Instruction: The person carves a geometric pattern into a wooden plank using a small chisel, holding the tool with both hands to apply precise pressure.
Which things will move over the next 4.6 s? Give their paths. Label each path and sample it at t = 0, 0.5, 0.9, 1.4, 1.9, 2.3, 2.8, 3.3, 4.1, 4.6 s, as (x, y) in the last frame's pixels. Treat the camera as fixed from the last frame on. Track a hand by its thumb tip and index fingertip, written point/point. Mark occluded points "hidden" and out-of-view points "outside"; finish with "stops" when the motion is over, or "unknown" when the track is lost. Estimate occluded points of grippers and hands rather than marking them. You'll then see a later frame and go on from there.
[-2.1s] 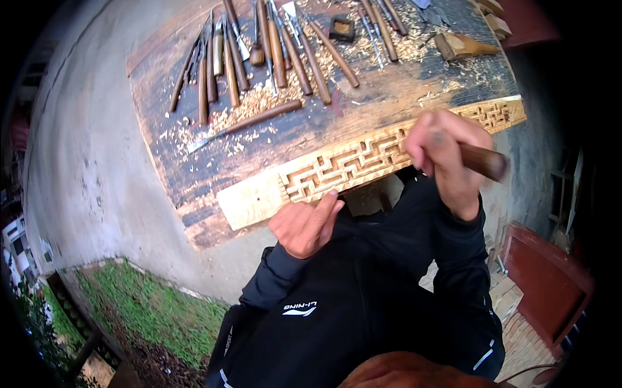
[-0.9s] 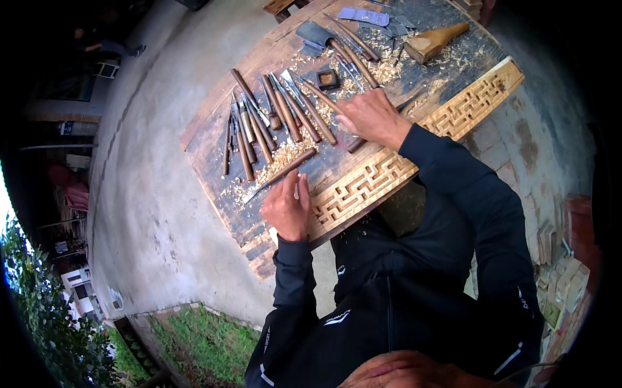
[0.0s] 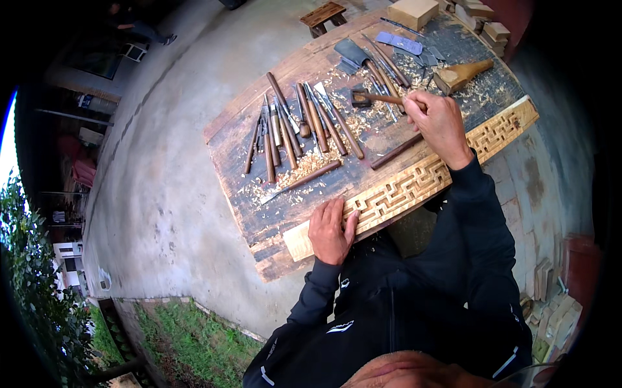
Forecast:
narrow-tipped wooden-handled chisel: (389, 99) (390, 89) (371, 66) (382, 76) (384, 210) (364, 211) (352, 197) (367, 172) (363, 182) (361, 184)
left hand: (354, 212)/(341, 200) (374, 227)/(351, 200) (364, 219)/(343, 195) (385, 229)/(380, 223) (398, 230)/(381, 208) (399, 219)/(380, 197) (377, 214)/(374, 202) (319, 214)/(342, 181) stops
right hand: (406, 98)/(411, 108) (396, 81)/(402, 80) (365, 58)/(365, 52) (380, 62)/(390, 72) (391, 214)/(408, 197) (410, 245)/(395, 205) (384, 203)/(362, 201) (384, 125)/(381, 166) (364, 143)/(374, 179) (362, 146)/(374, 183)

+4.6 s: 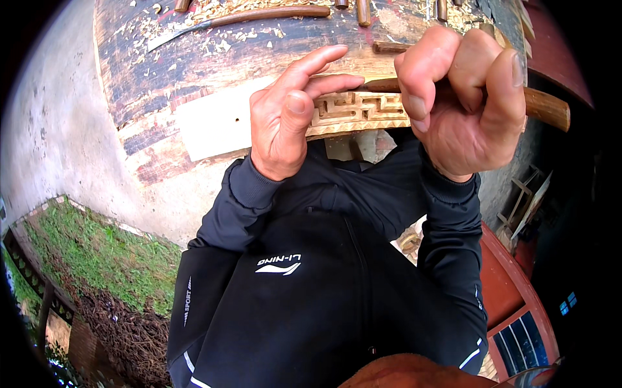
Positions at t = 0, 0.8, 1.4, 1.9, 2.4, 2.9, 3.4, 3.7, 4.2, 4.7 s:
narrow-tipped wooden-handled chisel: (452, 92) (438, 134) (420, 82) (424, 108) (443, 98) (440, 98) (409, 139) (435, 120) (430, 122) (421, 121)
left hand: (302, 92)/(333, 46) (309, 86)/(334, 48) (275, 77)/(282, 32) (280, 75)/(277, 32) (307, 87)/(311, 29) (315, 85)/(321, 32) (275, 79)/(281, 40) (378, 160)/(365, 83) (391, 165)/(378, 84) (386, 150)/(370, 86)
right hand: (526, 64)/(467, 107) (441, 119)/(419, 144) (441, 63)/(428, 113) (476, 177)/(447, 159) (544, 108)/(478, 137) (488, 79)/(446, 131) (420, 217)/(415, 178) (565, 208)/(504, 171) (554, 249)/(478, 169) (549, 209)/(453, 157)

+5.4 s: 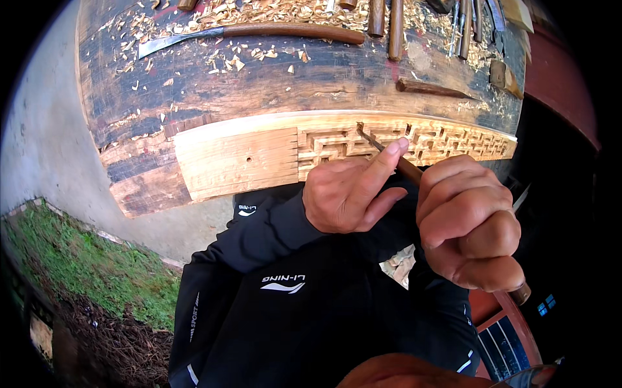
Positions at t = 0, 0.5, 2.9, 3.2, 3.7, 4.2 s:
narrow-tipped wooden-handled chisel: (445, 199) (451, 201) (400, 232) (420, 237) (423, 223) (426, 221)
left hand: (392, 190)/(396, 140) (393, 194)/(411, 146) (363, 175)/(383, 163) (374, 176)/(404, 162) (354, 169)/(397, 152) (367, 164)/(395, 146)
right hand: (514, 295)/(462, 243) (515, 298)/(492, 256) (394, 328)/(413, 282) (432, 337)/(443, 302) (460, 349)/(442, 281) (458, 345)/(442, 274)

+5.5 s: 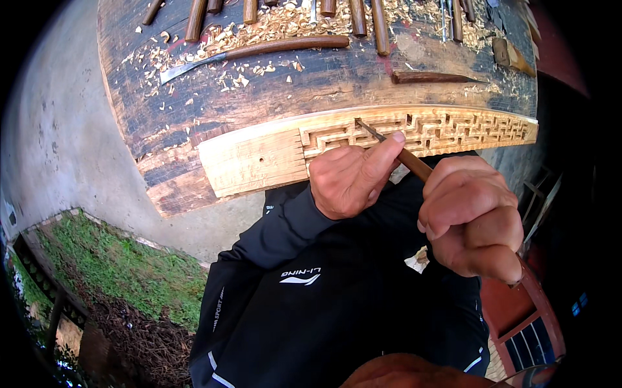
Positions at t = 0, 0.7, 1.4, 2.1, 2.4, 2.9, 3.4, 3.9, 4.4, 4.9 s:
narrow-tipped wooden-handled chisel: (441, 186) (449, 173) (430, 205) (411, 220) (420, 216) (413, 208) (414, 206) (420, 205) (420, 206) (415, 202)
left hand: (380, 154)/(391, 133) (384, 150)/(386, 119) (370, 156)/(393, 145) (370, 169)/(398, 160) (377, 170)/(397, 158) (374, 164)/(395, 148) (373, 158)/(391, 136) (380, 166)/(397, 148) (379, 165)/(391, 147) (384, 165)/(388, 144)
right hand: (517, 294)/(465, 237) (497, 239)/(458, 201) (463, 319)/(441, 254) (412, 349)/(420, 282) (453, 350)/(432, 279) (439, 341)/(419, 273) (455, 315)/(415, 256) (460, 338)/(440, 274) (484, 344)/(441, 276) (484, 333)/(440, 268)

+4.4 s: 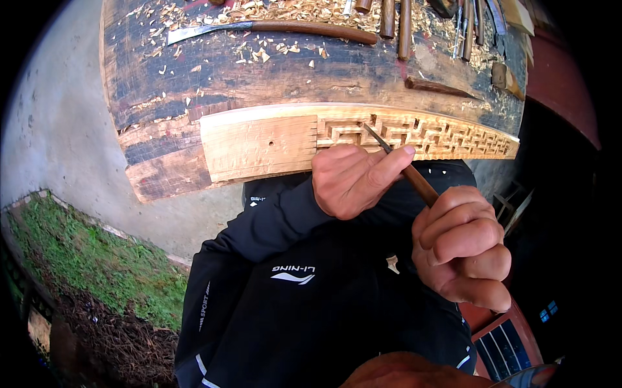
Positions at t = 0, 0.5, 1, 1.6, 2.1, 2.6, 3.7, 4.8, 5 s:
narrow-tipped wooden-handled chisel: (435, 203) (431, 199) (430, 199) (425, 193) (431, 195) (430, 192) (436, 179) (450, 168) (451, 169)
left hand: (384, 163)/(408, 147) (390, 163)/(406, 143) (386, 162)/(404, 139) (377, 159)/(397, 137) (384, 159)/(403, 139) (383, 159)/(402, 137) (383, 151)/(396, 125) (388, 151)/(403, 123) (387, 152)/(401, 122)
right hand: (501, 320)/(458, 266) (500, 311)/(457, 259) (502, 306)/(454, 257) (489, 296)/(448, 246) (507, 294)/(456, 262) (512, 302)/(453, 256) (500, 261)/(461, 228) (556, 221)/(499, 222) (558, 230)/(499, 222)

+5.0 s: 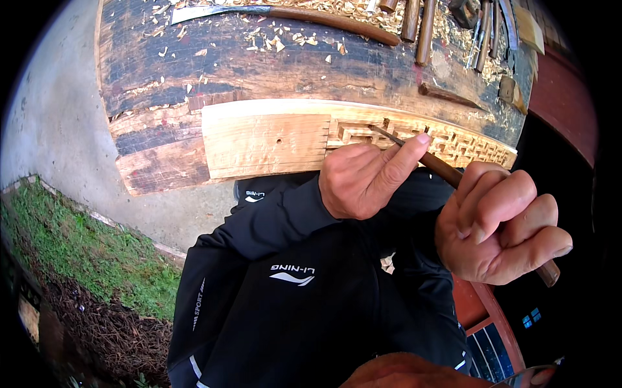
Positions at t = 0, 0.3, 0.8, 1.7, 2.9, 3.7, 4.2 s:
narrow-tipped wooden-handled chisel: (466, 186) (464, 188) (458, 188) (454, 202) (458, 224) (469, 185) (469, 184)
left hand: (396, 158)/(419, 131) (395, 156)/(413, 131) (390, 152)/(412, 133) (390, 160)/(417, 142) (390, 168)/(425, 155) unknown
right hand: (558, 258)/(507, 245) (551, 261)/(496, 236) (540, 249)/(491, 225) (527, 294)/(479, 269) (486, 353)/(486, 295) (557, 266)/(510, 236) (554, 272)/(507, 231)

